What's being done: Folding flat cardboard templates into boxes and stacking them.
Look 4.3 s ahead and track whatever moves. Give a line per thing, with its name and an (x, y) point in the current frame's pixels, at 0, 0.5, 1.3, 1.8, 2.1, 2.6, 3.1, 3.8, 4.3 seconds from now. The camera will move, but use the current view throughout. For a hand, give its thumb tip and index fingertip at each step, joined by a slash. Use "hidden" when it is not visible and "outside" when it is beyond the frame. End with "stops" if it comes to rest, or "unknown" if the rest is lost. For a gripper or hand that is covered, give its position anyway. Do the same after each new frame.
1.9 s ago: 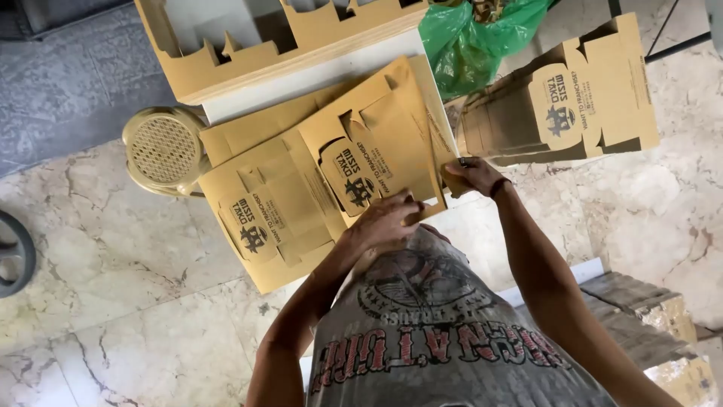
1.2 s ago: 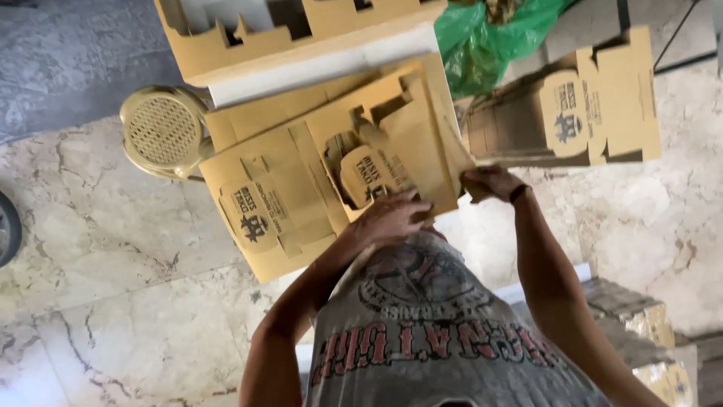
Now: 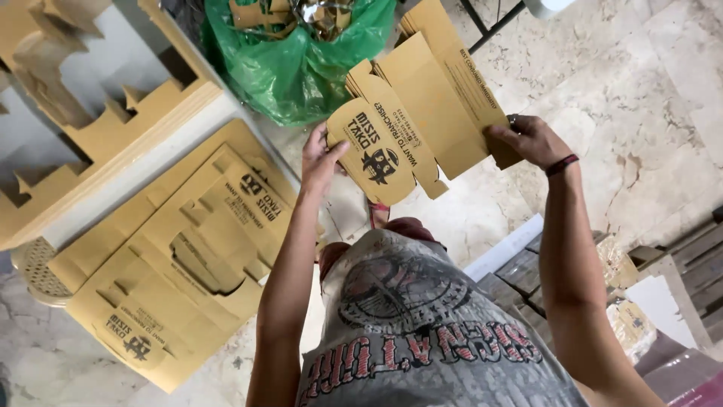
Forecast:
printed cardboard box template: (420, 113) (413, 106) (416, 103) (409, 106) (414, 108) (405, 126) stops
die-cut cardboard sheet frame: (186, 266) (186, 266) (186, 266) (186, 266) (186, 266) (186, 266) (198, 276) (201, 272) (203, 265)
left hand: (349, 143)/(332, 121) (364, 118)/(346, 91) (360, 117)/(351, 96) (361, 110)/(351, 104) (355, 103)/(341, 94) (257, 319)/(258, 313) (138, 400)/(139, 393) (133, 395)/(127, 382) (170, 385)/(167, 379)
right hand: (488, 131)/(497, 137) (466, 143)/(481, 109) (478, 132)/(487, 116) (454, 147)/(476, 112) (453, 162)/(465, 131) (390, 191)/(395, 184) (251, 296)/(257, 308) (228, 301)/(255, 287) (251, 283)/(274, 270)

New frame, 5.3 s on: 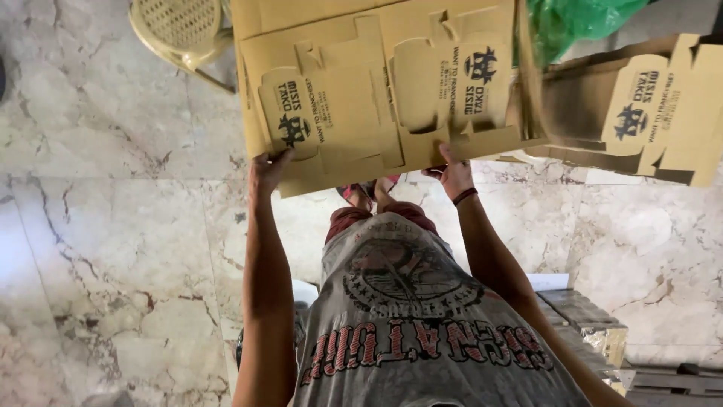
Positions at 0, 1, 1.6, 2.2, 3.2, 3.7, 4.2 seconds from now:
die-cut cardboard sheet frame: (384, 96) (380, 103) (368, 115) (369, 116) (366, 115) (388, 103) (387, 106)
left hand: (298, 151)/(286, 157) (383, 145)/(351, 96) (369, 140)/(368, 93) (324, 151)/(366, 127) (317, 136)/(365, 137) (326, 141)/(359, 131) (321, 137)/(354, 126)
right hand: (441, 147)/(445, 144) (419, 154)/(413, 162) (371, 164)/(381, 188) (336, 165)/(339, 162) (339, 168)/(337, 173) (323, 138)/(338, 141) (336, 167)/(329, 187)

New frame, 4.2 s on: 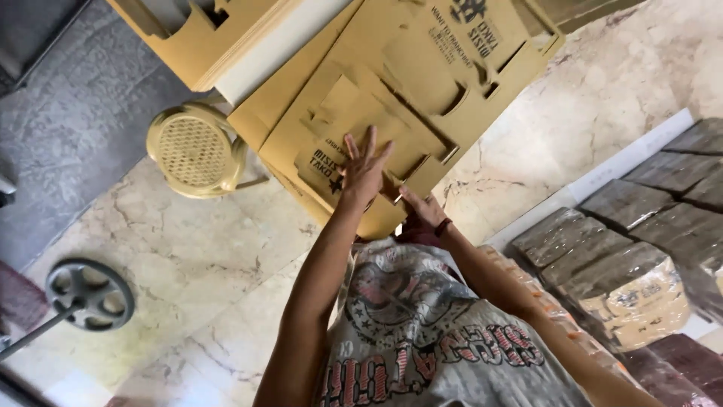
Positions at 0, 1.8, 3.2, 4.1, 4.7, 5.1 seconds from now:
die-cut cardboard sheet frame: (407, 107) (402, 57) (446, 28) (422, 28) outside outside
left hand: (370, 174)/(390, 144) (353, 207)/(342, 203) (230, 127)/(197, 102) (158, 107)/(128, 88) (124, 4)/outside (199, 12)/outside
right hand: (401, 190)/(407, 210) outside outside outside outside outside

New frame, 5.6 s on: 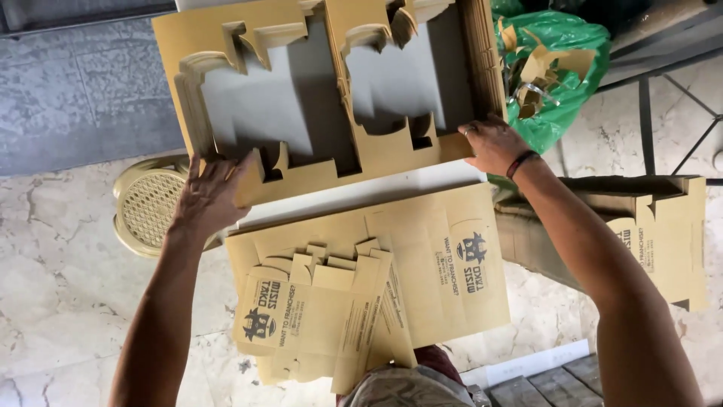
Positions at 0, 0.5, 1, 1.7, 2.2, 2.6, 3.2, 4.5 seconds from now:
die-cut cardboard sheet frame: (339, 96) (332, 81) stops
bunch of printed cardboard box templates: (322, 317) (322, 317) (326, 294) (344, 291) (350, 293) (352, 322) (378, 325) (576, 291)
left hand: (250, 209)/(249, 159) (289, 314)/(241, 287) (274, 333)/(230, 308) (317, 317)/(321, 265) (343, 308)/(336, 268) (320, 324)/(323, 305) (324, 369)/(312, 346) (587, 292)/(575, 277)
right hand: (466, 159)/(463, 128) (402, 300)/(421, 291) (374, 321)/(391, 284) (352, 400)/(354, 391) (375, 371)/(346, 377) (372, 375)/(373, 382) (419, 399)/(438, 378) (598, 352)/(593, 345)

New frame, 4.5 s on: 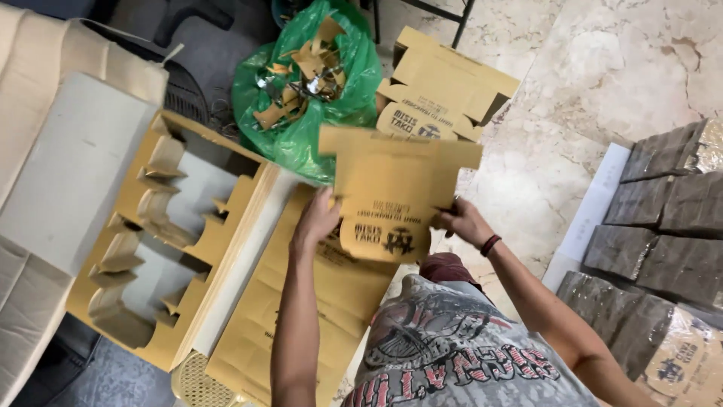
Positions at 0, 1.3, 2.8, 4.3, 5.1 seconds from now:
bunch of printed cardboard box templates: (395, 190) (441, 93) (442, 99) stops
large printed cardboard sheets: (316, 311) (316, 311) (300, 320) (298, 327) (307, 330)
left hand: (343, 207)/(341, 202) (374, 106)/(374, 64) outside/(263, 406) outside/(266, 400) (389, 354)/(382, 344)
right hand: (432, 216)/(437, 212) (469, 150)/(488, 131) (383, 248)/(399, 243) (362, 254)/(374, 245) (358, 257)/(366, 238)

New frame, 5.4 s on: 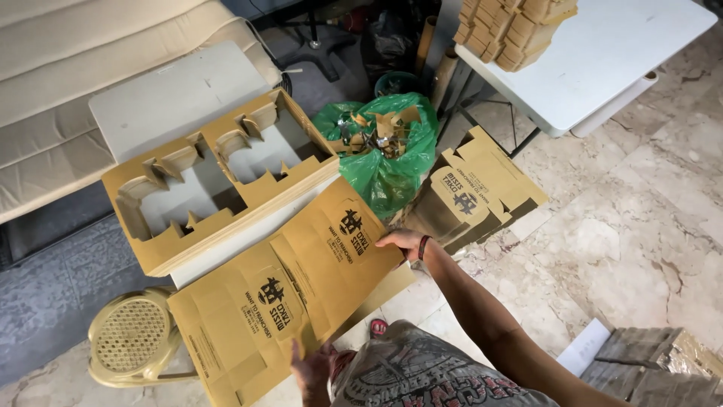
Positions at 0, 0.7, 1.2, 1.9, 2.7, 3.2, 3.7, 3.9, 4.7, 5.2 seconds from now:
large printed cardboard sheets: (294, 288) (288, 299) (308, 323) (297, 326) (291, 320) (290, 317) (296, 315) (300, 315) (325, 319) (327, 317)
left hand: (297, 339)/(305, 325) (277, 349)/(274, 348) (323, 394)/outside (373, 289)/(336, 263) (361, 294)/(354, 261) (357, 292)/(356, 270) (363, 293)/(355, 258) (345, 324)/(358, 293) (343, 361)/(366, 318) (348, 342)/(367, 306)
right hand: (376, 246)/(377, 246) (391, 252)/(391, 252) (392, 294)/(401, 297) (377, 298)/(390, 301) (343, 231)/(352, 237) (319, 239)/(338, 254) (436, 257)/(434, 260) (434, 313)/(429, 319) (343, 368)/(345, 387) (373, 339)/(370, 354)

